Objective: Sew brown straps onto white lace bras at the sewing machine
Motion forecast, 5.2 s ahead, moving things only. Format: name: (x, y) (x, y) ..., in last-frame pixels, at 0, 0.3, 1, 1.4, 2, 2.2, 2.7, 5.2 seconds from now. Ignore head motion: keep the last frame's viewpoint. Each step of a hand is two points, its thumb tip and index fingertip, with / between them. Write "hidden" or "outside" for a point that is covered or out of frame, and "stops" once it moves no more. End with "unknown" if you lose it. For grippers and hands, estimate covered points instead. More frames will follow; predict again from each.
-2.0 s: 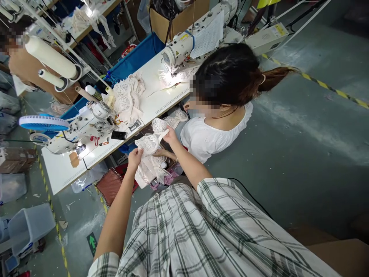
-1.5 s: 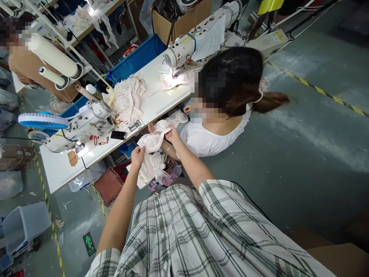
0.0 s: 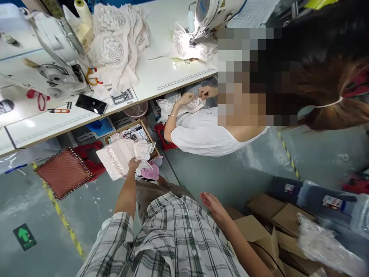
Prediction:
white lace bra: (137, 152) (141, 151) (164, 176) (169, 194) (174, 194) (176, 190) (179, 189) hidden
left hand: (141, 158)/(138, 157) (143, 156)/(141, 155) (149, 172)/(148, 164) (141, 180)/(142, 169) (132, 174)/(134, 160) (134, 173)/(135, 158) (135, 171)/(137, 157) unknown
right hand: (204, 192)/(201, 194) (204, 187)/(202, 188) (181, 171)/(173, 165) (180, 172)/(175, 169) (192, 169)/(184, 164) (195, 167)/(185, 164) (198, 167)/(190, 166) unknown

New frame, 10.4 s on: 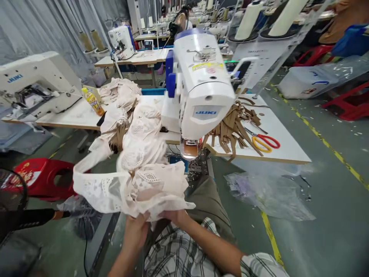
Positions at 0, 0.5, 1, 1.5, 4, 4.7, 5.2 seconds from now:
bundle of white lace bras: (144, 190) (138, 204) (146, 189) (145, 176) hidden hidden hidden
stack of white lace bras: (143, 135) (143, 135) (143, 135) (144, 127) (141, 194) (150, 173) (150, 173)
white lace bra with brown bow: hidden hidden hidden hidden hidden (221, 181) (210, 174)
right hand: (157, 214)/(151, 192) (158, 215)/(153, 199) (156, 186)/(156, 176) (152, 151)/(157, 143) unknown

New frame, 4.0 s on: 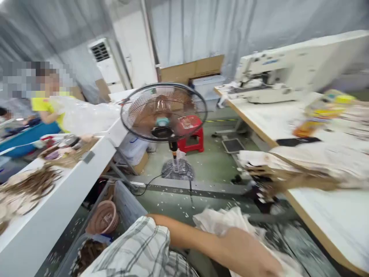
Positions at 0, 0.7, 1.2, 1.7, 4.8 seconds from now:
stack of white lace bras: (234, 227) outside stops

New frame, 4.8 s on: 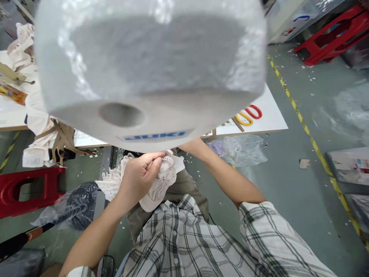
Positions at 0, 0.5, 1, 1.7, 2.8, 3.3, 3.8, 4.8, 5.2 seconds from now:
white lace bra with brown bow: (161, 175) (162, 172) (161, 169) (160, 167) (167, 161) (170, 160) (173, 159) (164, 164) (161, 167)
left hand: (159, 159)/(165, 155) (153, 162)/(158, 159) (147, 161)/(152, 157) (144, 160)/(144, 152) (173, 171)/(170, 154) (171, 169)/(169, 153) (172, 172)/(170, 154) (148, 160)/(145, 151) (149, 158)/(147, 154)

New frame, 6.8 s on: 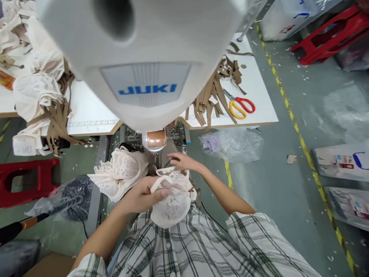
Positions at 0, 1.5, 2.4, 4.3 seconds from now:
white lace bra with brown bow: (171, 197) (176, 174) (169, 198) hidden
brown strap: (173, 164) (185, 148) (174, 177) hidden
left hand: (158, 177)/(153, 173) (171, 165)/(172, 170) (173, 175)/(167, 177) unknown
right hand: (171, 162)/(170, 158) (184, 151)/(180, 149) (183, 169)/(180, 167) unknown

